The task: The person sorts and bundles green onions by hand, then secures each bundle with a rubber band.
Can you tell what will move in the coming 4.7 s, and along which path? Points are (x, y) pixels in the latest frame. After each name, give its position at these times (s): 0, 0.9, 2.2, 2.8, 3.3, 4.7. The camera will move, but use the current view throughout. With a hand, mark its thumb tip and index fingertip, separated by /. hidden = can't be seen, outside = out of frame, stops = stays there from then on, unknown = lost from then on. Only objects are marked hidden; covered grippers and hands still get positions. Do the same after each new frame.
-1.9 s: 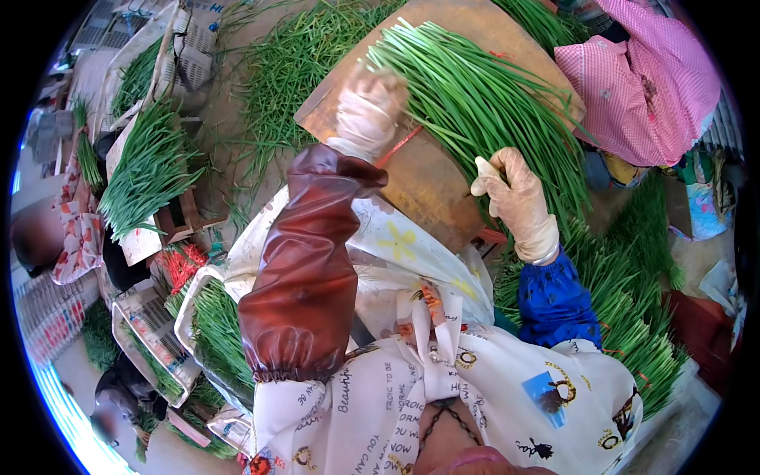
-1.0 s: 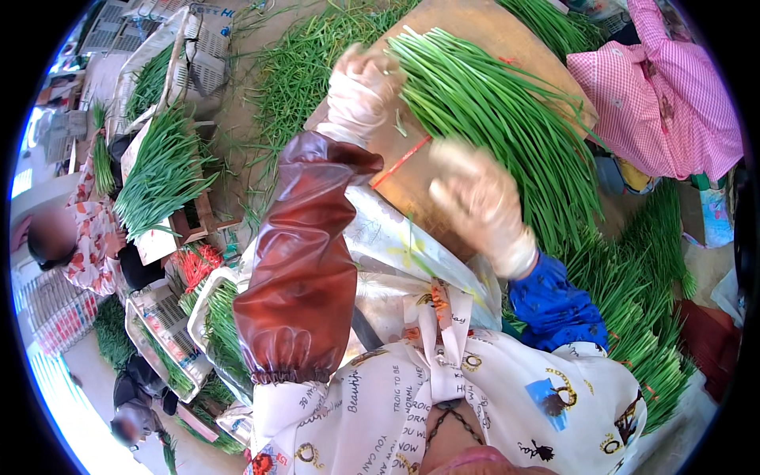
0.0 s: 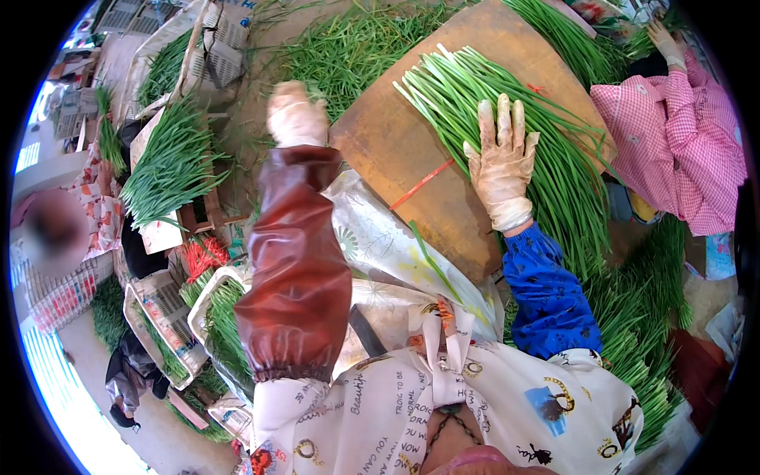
left hand: (319, 102)/(300, 89) (214, 314)/(204, 275) (304, 366)/(302, 360) (339, 419)/(340, 409) (342, 428)/(342, 417) (316, 417)/(310, 416)
right hand: (468, 146)/(484, 104) (314, 335)/(318, 327) (277, 381)/(285, 374) (298, 355)/(298, 356) (335, 413)/(332, 418) (272, 424)/(258, 426)

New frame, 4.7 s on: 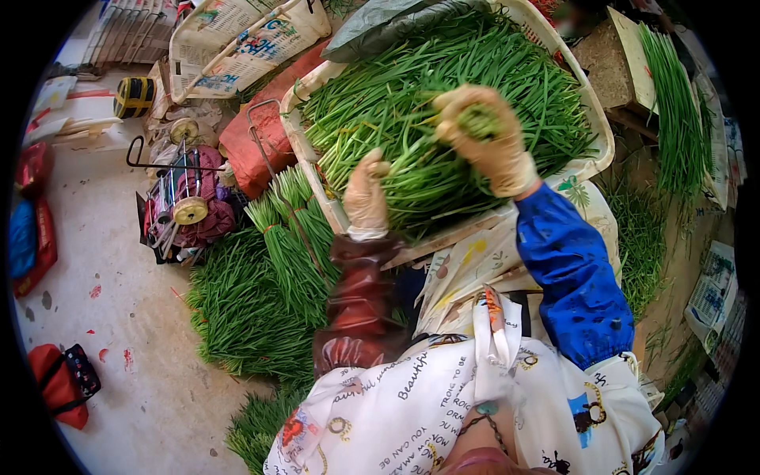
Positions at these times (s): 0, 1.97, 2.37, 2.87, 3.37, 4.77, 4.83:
bunch of green onions: (449, 160) hidden (679, 305) (643, 339) (590, 265) (607, 238) (620, 241)
left hand: (380, 170)/(373, 153) (458, 154)/(410, 104) unknown

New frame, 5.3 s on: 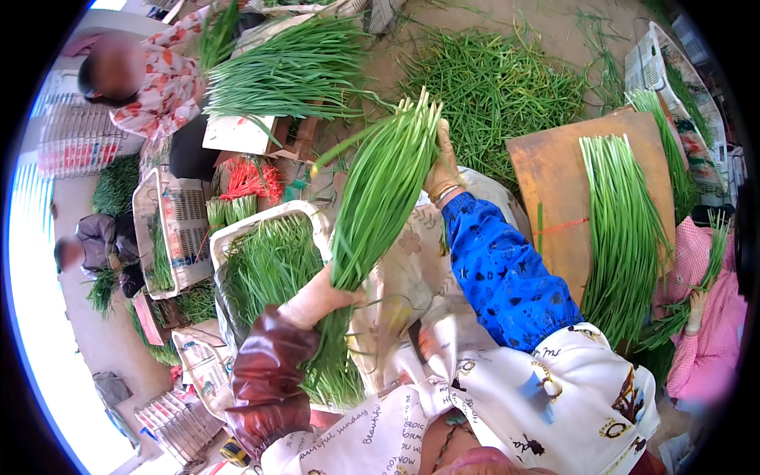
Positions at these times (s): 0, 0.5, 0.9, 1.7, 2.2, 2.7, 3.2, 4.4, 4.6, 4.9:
bunch of green onions: (378, 202) (357, 265) (355, 266) (348, 268) (351, 266) (347, 271) stops
left hand: (364, 298)/(364, 267) (343, 351)/(341, 327) (350, 349)/(347, 339) (351, 351)/(348, 338) (345, 344)/(346, 337) (349, 347)/(347, 343) (339, 346)/(337, 336) (352, 342)/(345, 330) (353, 340)/(348, 328) (348, 342)/(342, 331)
right hand: (445, 124)/(419, 117) (428, 111)/(417, 112) (504, 36)/(494, 22) (410, 236)/(403, 235) (437, 140)/(435, 149) (391, 223)/(387, 219) (414, 137)/(412, 102) (440, 72)/(434, 47) (375, 213)/(373, 189) (374, 226)/(371, 211)

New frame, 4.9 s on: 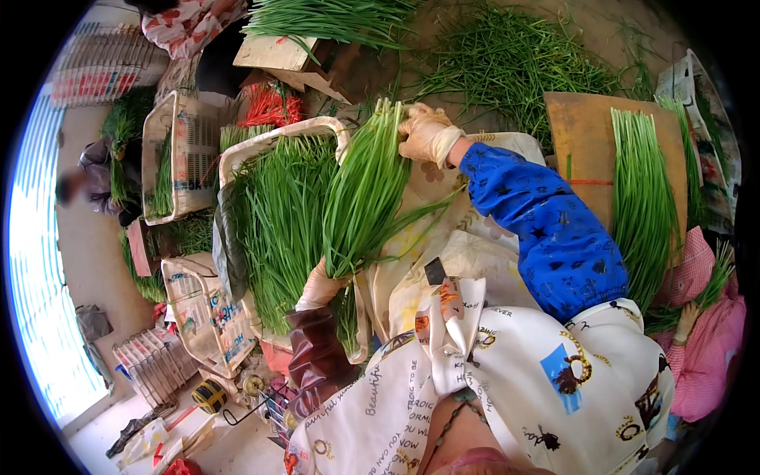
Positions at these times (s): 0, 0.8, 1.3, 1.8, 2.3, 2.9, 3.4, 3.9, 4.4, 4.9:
bunch of green onions: (362, 196) (370, 192) (374, 196) (378, 197) (390, 219) (395, 200) (390, 203) (389, 206) (397, 200) (395, 201)
left hand: (351, 272)/(348, 259) (358, 276)/(357, 262) (336, 277)/(328, 245) (331, 278)/(325, 237) (310, 265)/(335, 228) (335, 276)/(335, 238) (349, 277)/(336, 238) stops
right hand: (406, 146)/(404, 134) (464, 188)/(454, 157) (482, 83)/(481, 85) (433, 114)/(450, 110) (408, 179)/(403, 154) (477, 122)/(464, 97) (482, 159)/(474, 150) (421, 131)/(421, 129) (488, 68)/(468, 66) (432, 111)/(427, 120)

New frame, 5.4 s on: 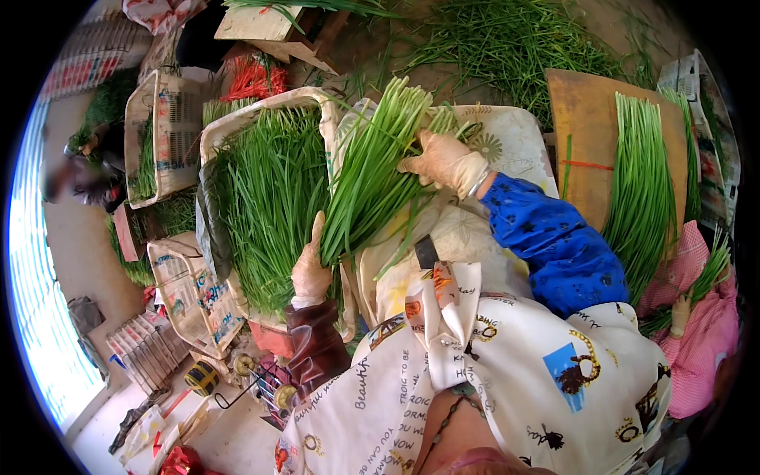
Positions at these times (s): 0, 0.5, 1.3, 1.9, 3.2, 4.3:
left hand: (331, 251)/(320, 216) (336, 254)/(324, 227) (336, 253)/(320, 214) (340, 251)/(326, 223) (333, 254)/(333, 242) (333, 253)/(326, 231)
right hand: (404, 165)/(411, 153) (480, 32)/(492, 49) (409, 133)/(407, 139) (557, 2)/outside (417, 102)/(433, 91) (451, 174)/(434, 176)

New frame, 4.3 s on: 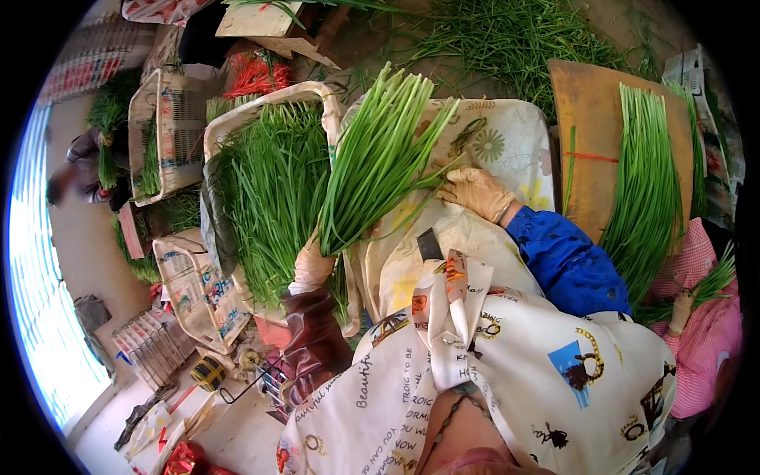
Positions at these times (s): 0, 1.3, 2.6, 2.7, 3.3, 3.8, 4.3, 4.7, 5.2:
bunch of green onions: (374, 164) (416, 172) (388, 213) (388, 216) (405, 217) (378, 219) (388, 218) (396, 214) (381, 224)
left hand: (336, 248)/(328, 227) (364, 274)/(392, 240) (345, 231)/(393, 203) (344, 235)/(391, 205) (348, 245)/(389, 214) (349, 252)/(385, 217) (348, 254)/(380, 217) (355, 257)/(384, 219) (357, 263)/(382, 224)
right hand: (452, 168)/(436, 170) (453, 119)/(429, 114) (445, 134)/(438, 110) (425, 154)/(419, 131) (474, 71)/(463, 57) (407, 181)/(403, 149) (424, 167)/(419, 151) (499, 24)/(505, 2) (402, 206)/(398, 179)

